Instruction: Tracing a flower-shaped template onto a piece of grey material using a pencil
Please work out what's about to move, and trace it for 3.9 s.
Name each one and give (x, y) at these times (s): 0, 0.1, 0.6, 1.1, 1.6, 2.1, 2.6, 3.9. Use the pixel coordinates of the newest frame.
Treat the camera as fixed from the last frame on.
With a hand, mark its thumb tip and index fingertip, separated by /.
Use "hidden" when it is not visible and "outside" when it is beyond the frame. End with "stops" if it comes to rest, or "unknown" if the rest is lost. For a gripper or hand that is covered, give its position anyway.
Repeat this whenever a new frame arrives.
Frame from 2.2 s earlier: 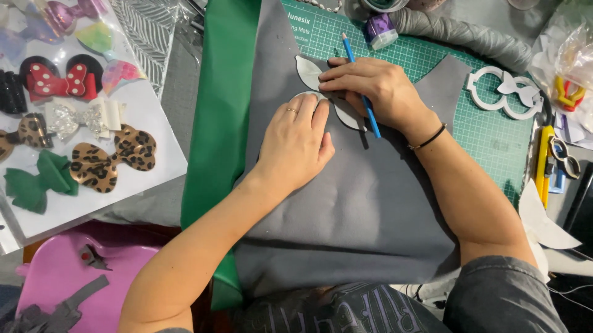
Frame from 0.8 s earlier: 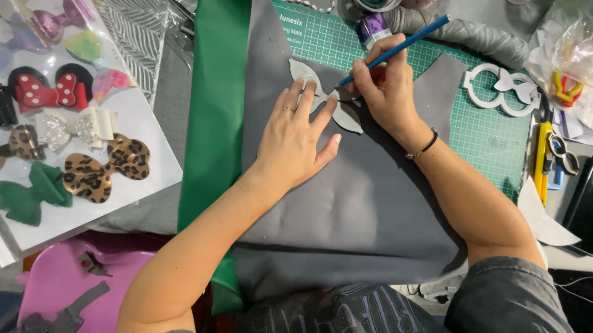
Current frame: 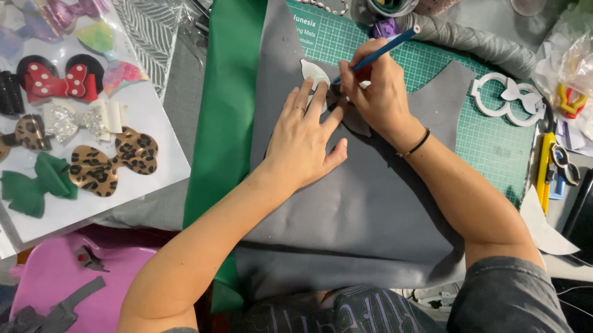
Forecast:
blue pencil: (375, 56) (371, 50) (351, 29) (345, 31) (343, 35) (345, 38) (345, 45) (352, 61)
left hand: (345, 139)/(346, 100) (346, 139)/(347, 100) (343, 139)/(342, 105) (343, 141)/(340, 109) (342, 143)/(339, 109) (341, 143)/(339, 109) (342, 151)/(337, 106) (342, 149)/(334, 102)
right hand: (343, 64)/(356, 63) (339, 58)/(353, 57) (320, 41)/(333, 39) (311, 41)/(324, 41) (308, 45)/(322, 44) (309, 47)/(322, 47) (310, 58)/(325, 54) (320, 81)/(332, 72)

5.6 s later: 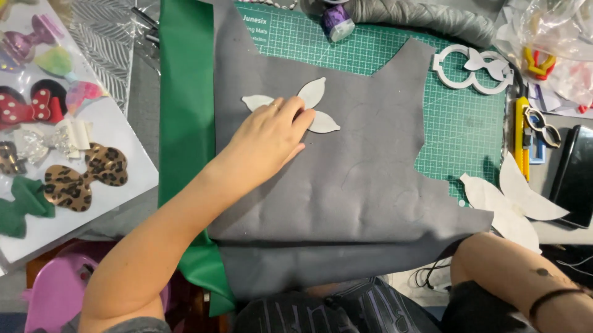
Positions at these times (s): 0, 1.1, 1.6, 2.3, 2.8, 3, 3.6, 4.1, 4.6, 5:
blue pencil: hidden (335, 159) (401, 188) (331, 171) (345, 173) (422, 171) (472, 215) (365, 161) (356, 165) (357, 166)
white four-petal flower template: (291, 111) (296, 146) stops
left hand: (297, 145)/(306, 117) (270, 170)/(261, 148) (270, 169)/(262, 149) (268, 175)/(263, 152) (273, 175)/(268, 153) (275, 174)/(268, 155) (276, 174)/(268, 154) (275, 174)/(266, 151) stops
right hand: (550, 242)/(557, 228) (330, 184)/(344, 156) (384, 179)/(385, 167) (319, 183)/(335, 172) (329, 188)/(341, 160) (389, 164)/(400, 151) (477, 218)/(479, 167) (342, 154)/(322, 140) (314, 169)/(315, 147) (313, 172)/(316, 147)

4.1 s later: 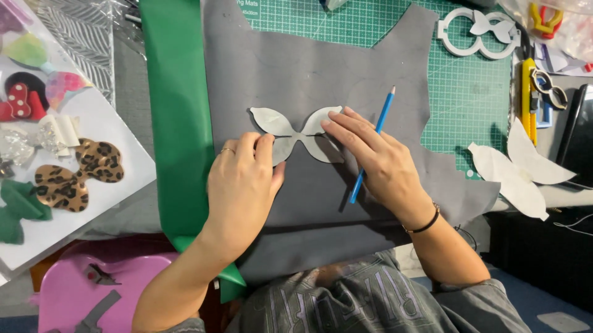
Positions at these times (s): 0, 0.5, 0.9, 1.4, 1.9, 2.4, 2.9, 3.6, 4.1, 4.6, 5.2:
blue pencil: (373, 145) (363, 150) (363, 151) (362, 151) (362, 148) (375, 144) (392, 127) (430, 42) (400, 71) (389, 96) (331, 94)
left hand: (276, 165)/(266, 142) (277, 164)/(267, 141) (273, 161)/(264, 140) (301, 167)/(286, 129) (323, 175)/(297, 129) (339, 176)/(309, 133) (350, 176)/(326, 134) (353, 164)/(335, 123) (353, 165)/(338, 119) (352, 168)/(337, 120) (348, 170)/(334, 126)
right hand: (349, 140)/(325, 126) (318, 158)/(318, 133) (317, 160)/(319, 134) (317, 162)/(320, 134) (318, 162)/(317, 136) (329, 164)/(334, 132) (346, 149)/(347, 120) (393, 61)/(393, 55) (354, 89)/(371, 82) (341, 101)/(355, 97) (298, 115)/(305, 106)

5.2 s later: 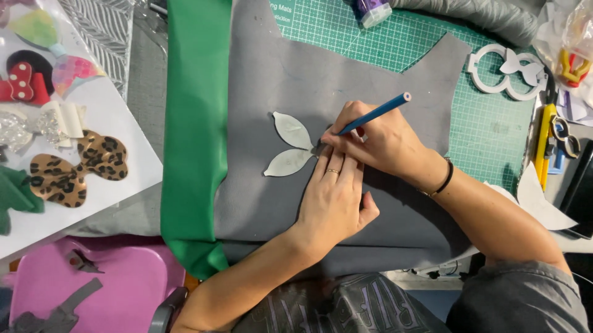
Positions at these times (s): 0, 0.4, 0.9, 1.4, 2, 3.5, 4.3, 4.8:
blue pencil: (366, 118) (365, 118) (447, 104) (435, 110) (426, 120) (396, 187) (427, 143) (417, 147)
left hand: (367, 194)/(359, 149) (367, 195)/(360, 152) (361, 186)/(362, 142) (344, 148)/(350, 147) (343, 180)/(356, 141) (343, 194)/(355, 143) (338, 153)/(353, 143) (332, 151)/(346, 144)
right hand: (328, 134)/(336, 126) (322, 141)/(334, 131) (397, 108)/(415, 107) (385, 113)/(401, 114) (380, 119)/(396, 120) (364, 181)/(371, 178) (390, 144)/(402, 141) (375, 142)/(395, 141)

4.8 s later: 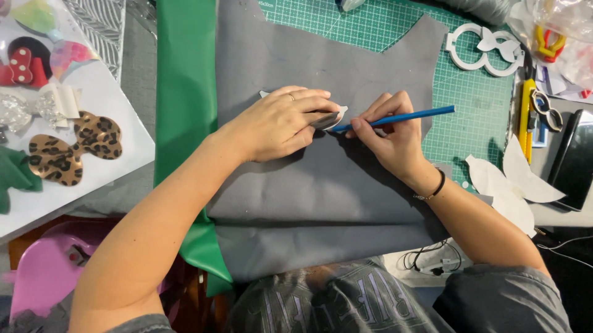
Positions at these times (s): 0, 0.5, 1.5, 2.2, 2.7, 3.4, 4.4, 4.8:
blue pencil: (392, 119) (374, 127) (364, 138) (364, 131) (387, 123) (379, 156) (396, 169) (394, 171)
left hand: (313, 128)/(327, 123) (312, 129)/(331, 121) (315, 137)/(328, 115) (310, 167)/(326, 147) (309, 182)/(331, 153) (306, 185)/(329, 150) (309, 185)/(335, 153) (308, 184)/(335, 154)
right hand: (353, 118)/(372, 116) (331, 127)/(350, 125) (337, 137)/(333, 129) (334, 150)/(337, 126) (349, 125)/(366, 120) (342, 143)/(357, 146) (356, 157)/(372, 162) (355, 159)/(371, 166)

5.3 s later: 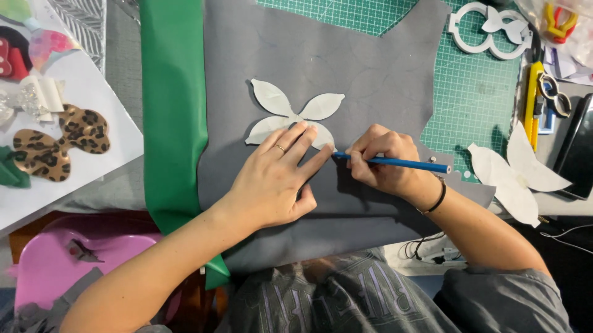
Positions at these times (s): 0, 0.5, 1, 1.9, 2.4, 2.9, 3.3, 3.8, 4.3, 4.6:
blue pencil: (391, 162) (385, 118) (350, 90) (354, 97) (359, 107) (361, 119) (370, 125) (381, 119) (389, 113) (352, 138)
left hand: (307, 184)/(333, 147) (307, 190)/(327, 151) (308, 192)/(326, 151) (309, 194)/(326, 153) (307, 192)/(323, 155) (307, 192)/(324, 154) (306, 188)/(316, 143) (302, 183)/(318, 141) (301, 185)/(320, 146) (301, 184)/(318, 147)
right hand: (348, 151)/(366, 157) (345, 112)/(353, 104) (309, 107)/(327, 96) (315, 110)/(332, 103) (321, 122)/(334, 113) (323, 133)/(336, 124) (329, 139)/(342, 131) (341, 136)/(352, 129) (352, 126)/(365, 120) (338, 121)/(317, 120)

